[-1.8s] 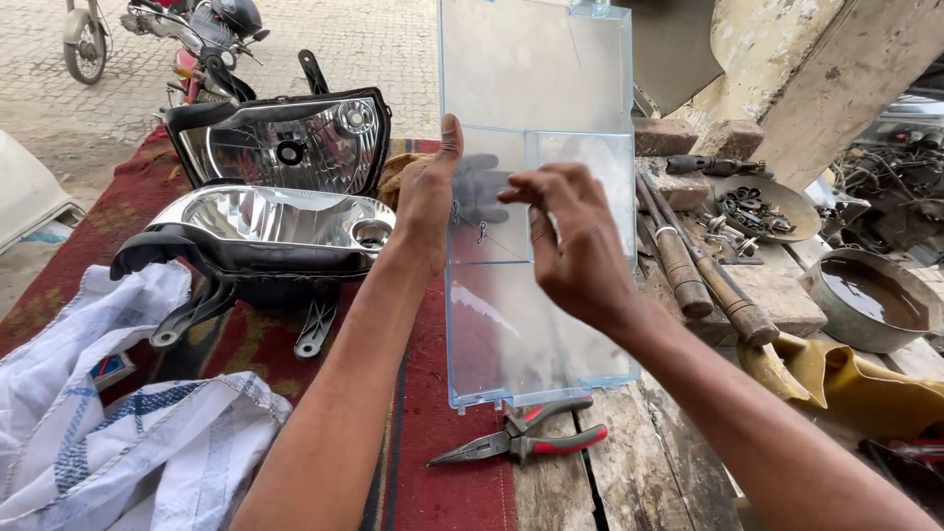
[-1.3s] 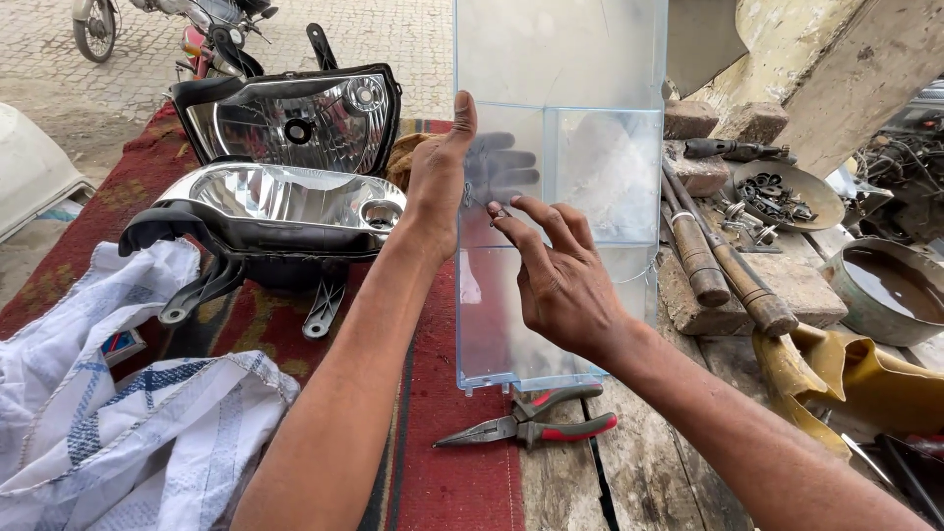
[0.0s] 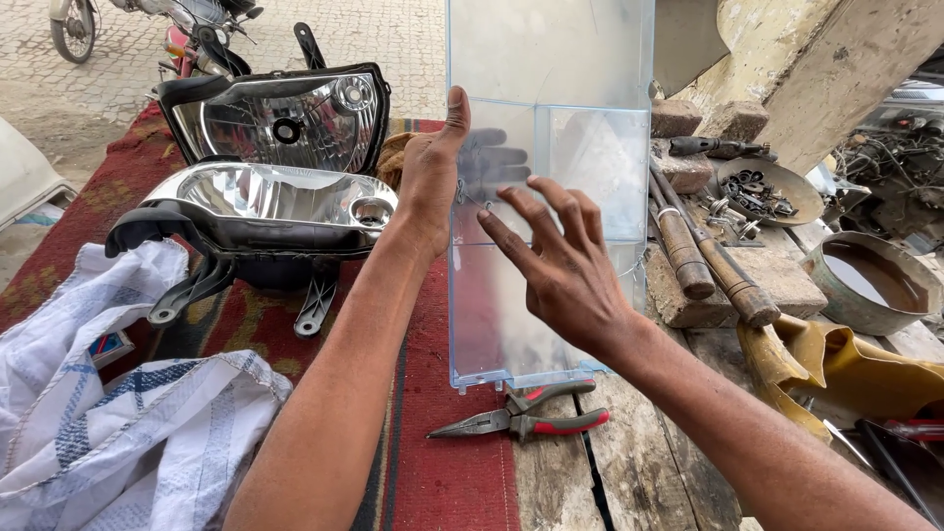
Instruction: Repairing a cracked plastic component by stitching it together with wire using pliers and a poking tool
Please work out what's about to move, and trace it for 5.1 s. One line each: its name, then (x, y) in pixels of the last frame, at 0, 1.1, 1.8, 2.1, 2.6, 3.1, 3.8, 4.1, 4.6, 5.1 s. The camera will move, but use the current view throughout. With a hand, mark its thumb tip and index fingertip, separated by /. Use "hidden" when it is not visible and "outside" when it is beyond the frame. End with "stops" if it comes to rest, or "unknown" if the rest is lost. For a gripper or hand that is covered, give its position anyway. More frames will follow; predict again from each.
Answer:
right hand: (549, 249)/(485, 213) (488, 280)/(480, 217) (480, 313)/(498, 211) (478, 314)/(482, 231) (496, 270)/(491, 207) (497, 281)/(499, 205) (477, 336)/(483, 235) (490, 308)/(511, 212) (486, 327)/(501, 221) (476, 335)/(480, 236)

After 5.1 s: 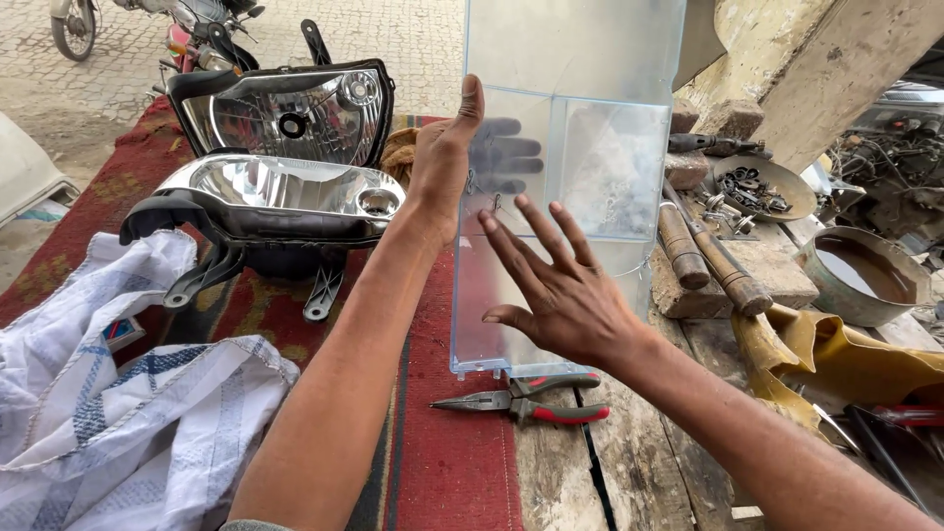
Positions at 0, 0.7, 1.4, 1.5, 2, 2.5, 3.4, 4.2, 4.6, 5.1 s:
clear blue plastic panel: (563, 171) (574, 170) (574, 154) (573, 155) (573, 158) (568, 159) (567, 139) (530, 199) (510, 235) (507, 238)
left hand: (472, 81)/(522, 128) (475, 78)/(534, 129) (474, 58)/(529, 108) (473, 58)/(530, 107) (478, 71)/(519, 113) (497, 91)/(518, 115) (484, 80)/(506, 85) (572, 265)/(561, 242) (563, 371)/(561, 372) (504, 244)/(505, 249)
right hand: (480, 320)/(485, 225) (492, 293)/(504, 202) (529, 306)/(519, 256) (525, 328)/(516, 296) (517, 436)/(510, 392) (541, 419)/(524, 399) (662, 215)/(640, 235) (607, 239)/(594, 247) (572, 261)/(577, 256) (511, 445)/(517, 391)

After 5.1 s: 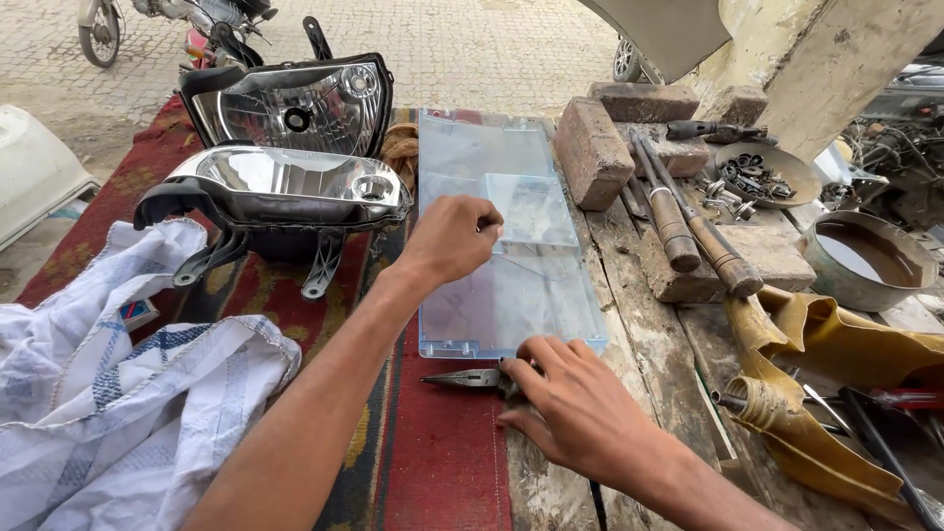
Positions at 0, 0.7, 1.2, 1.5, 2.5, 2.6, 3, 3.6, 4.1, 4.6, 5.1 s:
clear blue plastic panel: (499, 221) (504, 223) (505, 244) (516, 244) (511, 251) stops
red-handled needle-nose pliers: (501, 379) (561, 357) (526, 179) (566, 167) (699, 127) (698, 126) (698, 133) (694, 129) (691, 129) (694, 128) (698, 125)
left hand: (495, 227)/(497, 232) (451, 240)/(457, 193) (442, 259)/(426, 204) (514, 246)/(501, 217) (519, 268)/(506, 212) stops
right hand: (499, 419)/(506, 368) (569, 386)/(548, 358) (521, 201)/(531, 187) (558, 188)/(568, 172) (706, 143)/(710, 134) (703, 142)/(708, 137) (718, 150)/(703, 141) (715, 142)/(702, 134) (714, 142)/(703, 133) (715, 141)/(701, 129) (707, 140)/(706, 130)

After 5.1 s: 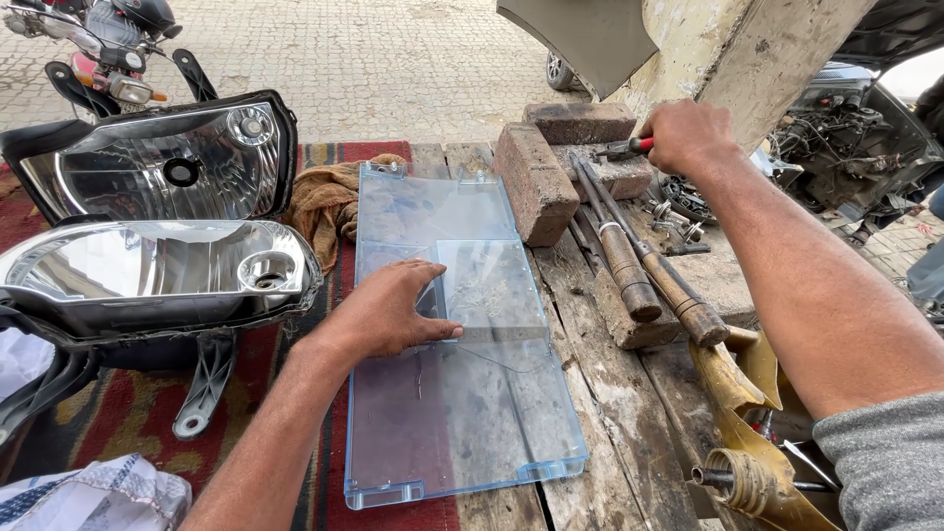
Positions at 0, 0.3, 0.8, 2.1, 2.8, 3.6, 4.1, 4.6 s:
clear blue plastic panel: (450, 311) (450, 310) (451, 310) (449, 305) (459, 291) stops
red-handled needle-nose pliers: (634, 146) (632, 147) (634, 147) (628, 136) (503, 297) (481, 333) stops
left hand: (459, 333)/(440, 265) (460, 334)/(441, 265) (460, 334)/(441, 264) (459, 332)/(437, 263) (384, 255)/(400, 233) (393, 265)/(403, 239) stops
right hand: (645, 160)/(643, 149) (646, 162)/(640, 149) (645, 164)/(641, 149) (637, 155)/(639, 147) (551, 314)/(507, 291) (511, 342)/(496, 331) (517, 343)/(497, 330) (512, 337)/(491, 324)

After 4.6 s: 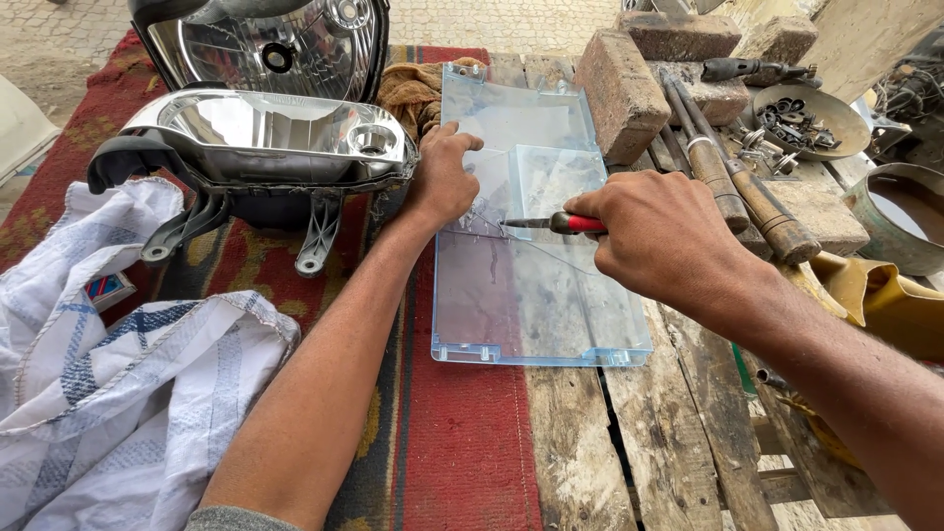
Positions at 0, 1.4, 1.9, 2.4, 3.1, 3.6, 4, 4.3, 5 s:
red-handled needle-nose pliers: (563, 223) (561, 228) (560, 230) (559, 230) (558, 232) (558, 233) (558, 233) (557, 233) (607, 178)
right hand: (594, 228)/(572, 218) (594, 233)/(571, 225) (592, 232)/(571, 226) (594, 235)/(576, 235) (591, 240)/(574, 238) (592, 239)/(576, 239) (592, 237)/(572, 236) (591, 238)/(573, 237) (648, 207)/(608, 183)

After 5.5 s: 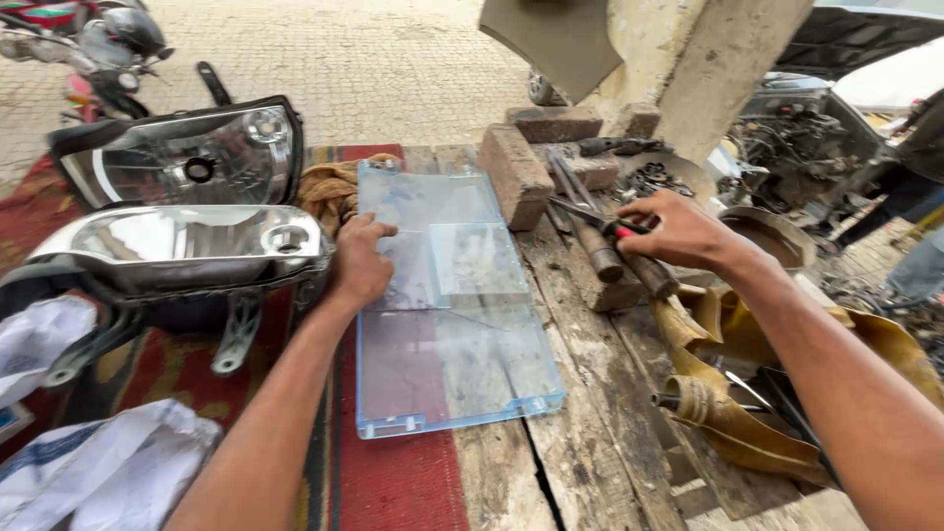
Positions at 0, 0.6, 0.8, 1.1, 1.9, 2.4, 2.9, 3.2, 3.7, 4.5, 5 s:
right hand: (622, 251)/(620, 220) (693, 200)/(730, 235) (690, 206)/(729, 238) (686, 208)/(724, 233) (450, 295)/(399, 282) (451, 299)/(408, 288) (451, 298)/(403, 292) (455, 306)/(418, 304) (454, 308)/(410, 298) (453, 302)/(397, 258) (449, 302)/(393, 275)

